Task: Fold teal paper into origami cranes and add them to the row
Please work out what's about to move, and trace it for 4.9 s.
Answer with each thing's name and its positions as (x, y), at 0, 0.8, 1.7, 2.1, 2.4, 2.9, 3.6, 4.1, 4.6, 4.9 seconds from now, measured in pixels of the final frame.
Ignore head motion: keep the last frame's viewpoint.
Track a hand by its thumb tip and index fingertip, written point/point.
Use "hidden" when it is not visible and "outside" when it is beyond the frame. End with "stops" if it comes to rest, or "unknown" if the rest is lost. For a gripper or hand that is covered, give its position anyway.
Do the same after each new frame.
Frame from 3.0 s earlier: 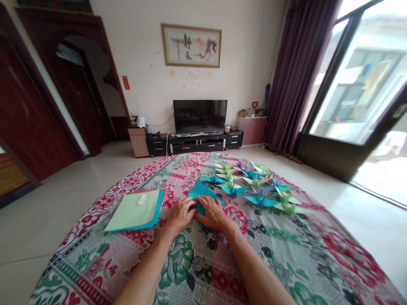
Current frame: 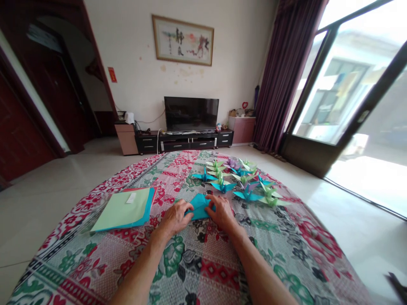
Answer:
left hand: (191, 214)/(194, 211) (193, 213)/(197, 211) (175, 219)/(182, 212) (174, 220)/(182, 218) (186, 215)/(182, 218) (186, 217)/(199, 211) (187, 220)/(202, 213) (187, 222)/(201, 213) (184, 220)/(198, 213) (177, 220)/(187, 218)
right hand: (208, 207)/(205, 199) (207, 207)/(203, 203) (207, 206)/(203, 205) (206, 207)/(203, 205) (207, 207)/(203, 205) (207, 207)/(203, 205) (204, 209)/(209, 201) (211, 209)/(212, 202) (203, 210)/(198, 208) (195, 213)/(195, 210)

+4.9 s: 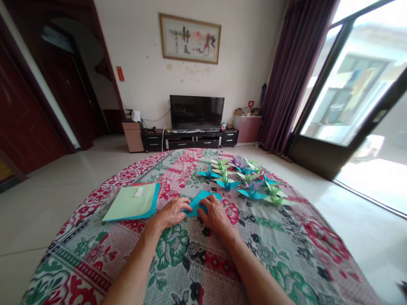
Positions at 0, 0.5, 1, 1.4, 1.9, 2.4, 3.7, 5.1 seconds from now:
teal origami paper sheet: (200, 202) (198, 202) (200, 201) (199, 201) (199, 203) (200, 205) (200, 209) (194, 211)
left hand: (183, 215)/(192, 213) (184, 208)/(188, 206) (193, 212)/(187, 210) (192, 214)/(187, 210) (182, 217)/(184, 212) (178, 219)/(183, 213) (189, 209)/(193, 195) (182, 207)/(190, 202)
right hand: (200, 209)/(200, 206) (200, 209)/(200, 205) (199, 209)/(200, 205) (198, 211)/(200, 205) (203, 211)/(202, 204) (220, 210)/(208, 206) (208, 203)/(203, 194) (209, 214)/(202, 222)

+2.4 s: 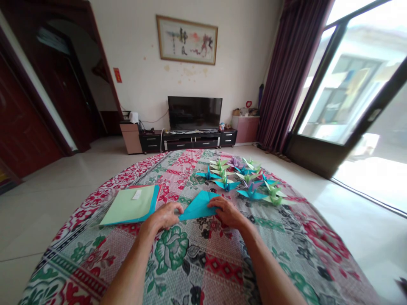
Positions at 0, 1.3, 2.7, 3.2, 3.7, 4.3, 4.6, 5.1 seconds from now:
teal origami paper sheet: (200, 207) (200, 211) (193, 212) (193, 209) (195, 205) (195, 202) (195, 202) (196, 199)
left hand: (177, 221)/(182, 215) (188, 211)/(192, 196) (181, 208)/(189, 203) (172, 210)/(186, 207) (181, 211)/(184, 213) (181, 208)/(181, 212) (181, 209)/(187, 201) (189, 202)/(190, 206)
right hand: (219, 211)/(207, 208) (207, 204)/(202, 195) (208, 216)/(202, 223) (212, 216)/(204, 212) (196, 230)/(199, 217) (200, 211)/(204, 216) (201, 214)/(203, 214) (200, 211)/(202, 213)

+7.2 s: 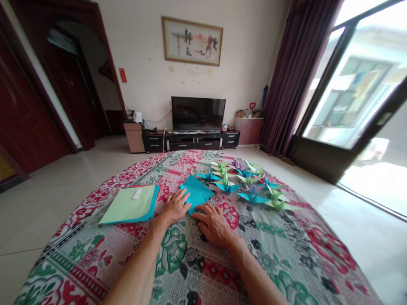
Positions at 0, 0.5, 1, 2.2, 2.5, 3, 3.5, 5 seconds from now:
left hand: (188, 204)/(190, 194) (189, 204)/(191, 195) (187, 210)/(191, 199) (188, 208)/(191, 199) (188, 203)/(191, 198) (187, 204)/(191, 196) (188, 200)/(192, 197) (182, 184)/(183, 183)
right hand: (200, 224)/(189, 214) (200, 225)/(189, 218) (200, 225)/(189, 219) (198, 224)/(188, 216) (198, 225)/(187, 216) (198, 225)/(189, 217) (193, 214)/(190, 218) (187, 209)/(187, 211)

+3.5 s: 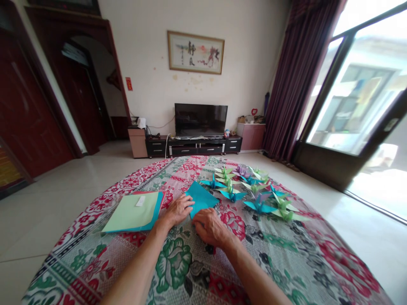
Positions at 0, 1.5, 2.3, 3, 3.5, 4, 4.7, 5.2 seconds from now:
teal origami paper sheet: (201, 198) (200, 196) (201, 198) (202, 209) (202, 216) (203, 212) stops
left hand: (192, 208)/(195, 204) (185, 191)/(187, 190) (188, 204)/(191, 199) (189, 214)/(195, 210) (188, 213)/(193, 212) (188, 212)/(192, 215) (193, 212)/(190, 217) (194, 214)/(199, 212)
right hand: (197, 223)/(194, 228) (190, 217)/(190, 220) (191, 222)/(189, 225) (210, 231)/(203, 224) (211, 239)/(206, 238) (216, 215)/(213, 219) (215, 212)/(214, 210) (214, 213)/(214, 211)

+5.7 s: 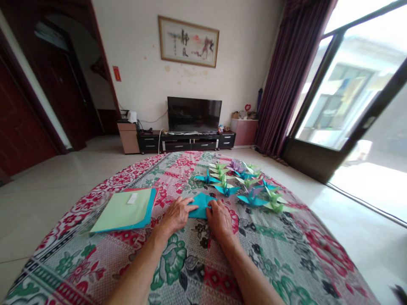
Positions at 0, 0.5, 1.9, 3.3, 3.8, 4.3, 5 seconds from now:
left hand: (190, 210)/(199, 208) (190, 209)/(200, 207) (189, 210)/(199, 209) (173, 212)/(179, 211) (171, 215)/(175, 216) unknown
right hand: (209, 209)/(209, 208) (209, 208)/(209, 207) (203, 204)/(198, 202) (196, 210)/(196, 209) stops

